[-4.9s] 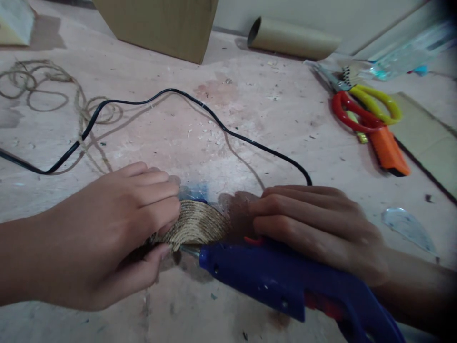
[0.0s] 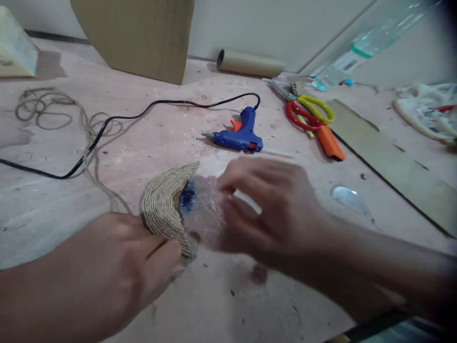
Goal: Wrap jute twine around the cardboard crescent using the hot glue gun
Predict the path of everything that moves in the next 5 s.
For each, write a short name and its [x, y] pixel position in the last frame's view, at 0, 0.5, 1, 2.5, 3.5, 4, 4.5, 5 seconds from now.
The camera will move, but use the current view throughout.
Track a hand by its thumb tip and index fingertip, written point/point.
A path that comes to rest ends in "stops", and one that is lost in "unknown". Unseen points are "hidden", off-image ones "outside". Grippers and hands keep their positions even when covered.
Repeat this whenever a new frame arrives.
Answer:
twine-wrapped cardboard crescent: [160, 202] [164, 230] [168, 253] [174, 246] [172, 249] [171, 251] stops
length of jute twine: [71, 118] [72, 117] [66, 116] [83, 112] [81, 115] stops
left hand: [166, 250]/[158, 280] [149, 208]/[164, 210] [156, 208]/[178, 195] [172, 215]/[161, 231] [167, 222]/[153, 237] [169, 222]/[148, 239] [169, 220]/[149, 239] [172, 219]/[154, 237]
right hand: [225, 189]/[219, 190] [199, 239]/[197, 242] [177, 232]/[189, 225] [196, 224]/[189, 232] [192, 227]/[194, 237] [187, 234]/[190, 235] [190, 233]/[194, 242] [190, 234]/[186, 236]

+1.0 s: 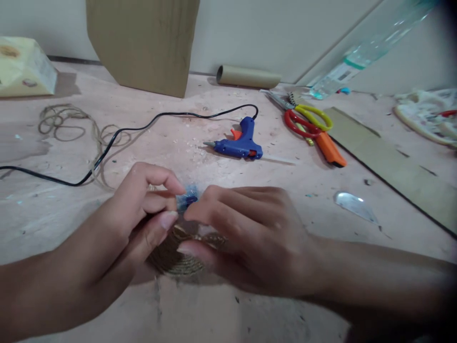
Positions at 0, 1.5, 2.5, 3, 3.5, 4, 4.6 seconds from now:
length of jute twine: [86, 131] [99, 127] [98, 130] stops
left hand: [162, 213]/[182, 200] [176, 220]/[166, 236] [172, 227]/[158, 242] [174, 226]/[153, 244] [174, 225]/[155, 244] [177, 224]/[159, 242] [179, 215]/[168, 228]
right hand: [182, 235]/[192, 229] [199, 229]/[192, 237] [195, 232]/[198, 242] [191, 239]/[194, 240] [194, 237]/[197, 248] [193, 239]/[190, 241] [194, 240]/[194, 250]

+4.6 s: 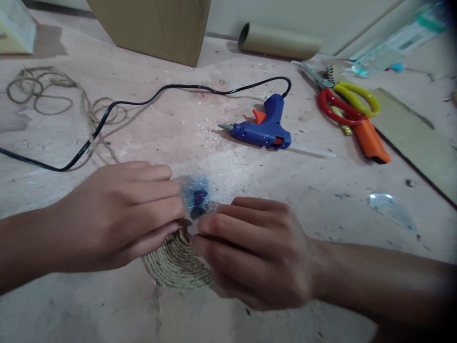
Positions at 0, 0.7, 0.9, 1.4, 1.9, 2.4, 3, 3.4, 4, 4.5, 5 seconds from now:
length of jute twine: [71, 98] [70, 99] [70, 99] [69, 99] [65, 97] [63, 95] [63, 94] [63, 95] [64, 96] [67, 95] [70, 93]
left hand: [185, 216]/[171, 228] [186, 212]/[171, 222] [186, 210]/[172, 222] [190, 210]/[173, 219] [190, 203]/[178, 218] [186, 201]/[179, 216] [185, 202]/[180, 216] [185, 203]/[180, 216] [181, 206]/[179, 219] [186, 206]/[180, 219] [190, 205]/[177, 223]
right hand: [203, 246]/[201, 253] [199, 249]/[202, 258] [202, 245]/[192, 244] [201, 251]/[195, 254] [198, 249]/[183, 238] [198, 247]/[183, 236] [200, 248]/[185, 239] [213, 229]/[240, 240] [211, 246]/[221, 249] [187, 268]/[189, 246] [198, 258]/[200, 236]

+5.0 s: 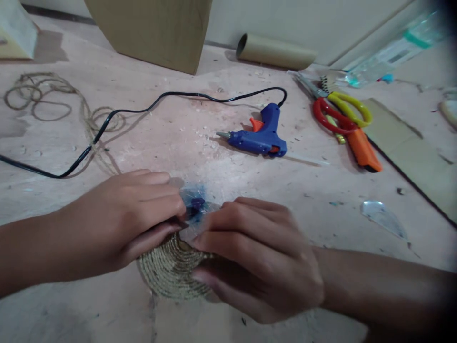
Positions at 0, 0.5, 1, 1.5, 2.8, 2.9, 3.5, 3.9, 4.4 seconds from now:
left hand: [187, 214]/[174, 231] [186, 217]/[172, 231] [193, 219]/[169, 230] [180, 214]/[171, 231] [182, 208]/[173, 228] [182, 212]/[173, 229] [171, 206]/[173, 226] stops
right hand: [193, 268]/[196, 246] [188, 263]/[186, 243] [184, 263]/[182, 243] [185, 267]/[177, 244] [199, 255]/[210, 260] [199, 256]/[200, 265] [194, 254]/[168, 238] [197, 250]/[175, 239] [196, 261]/[172, 243]

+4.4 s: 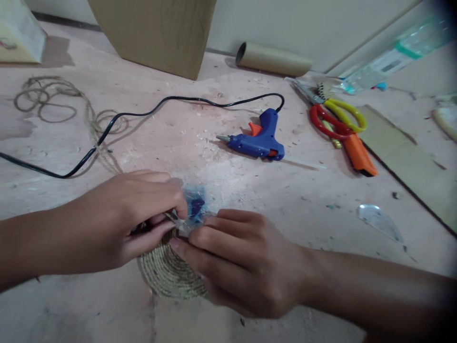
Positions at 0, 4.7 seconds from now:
twine-wrapped cardboard crescent: [163, 272] [150, 248]
red and yellow handled scissors: [324, 107] [311, 294]
left hand: [171, 209]/[174, 227] [184, 265]/[162, 289]
right hand: [196, 261]/[172, 243] [265, 278]/[277, 261]

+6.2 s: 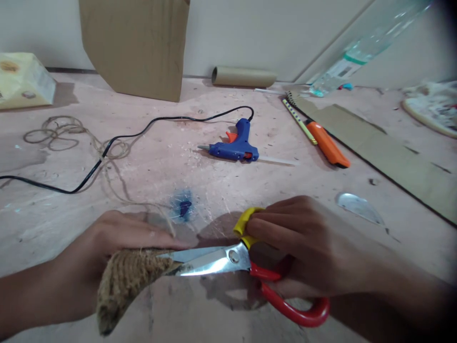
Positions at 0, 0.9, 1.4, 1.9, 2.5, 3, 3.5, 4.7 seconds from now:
blue hot glue gun: [236, 148] [236, 148] [233, 148] [297, 187] [263, 230] [259, 235] [258, 233] [260, 228]
red and yellow handled scissors: [250, 260] [300, 115] stops
right hand: [241, 280]/[258, 257] [299, 111]/[321, 113] [236, 141]/[214, 141] [250, 204]/[251, 189] [257, 252]/[245, 229] [245, 244]/[241, 230] [248, 247]/[244, 229] [256, 246]/[248, 227]

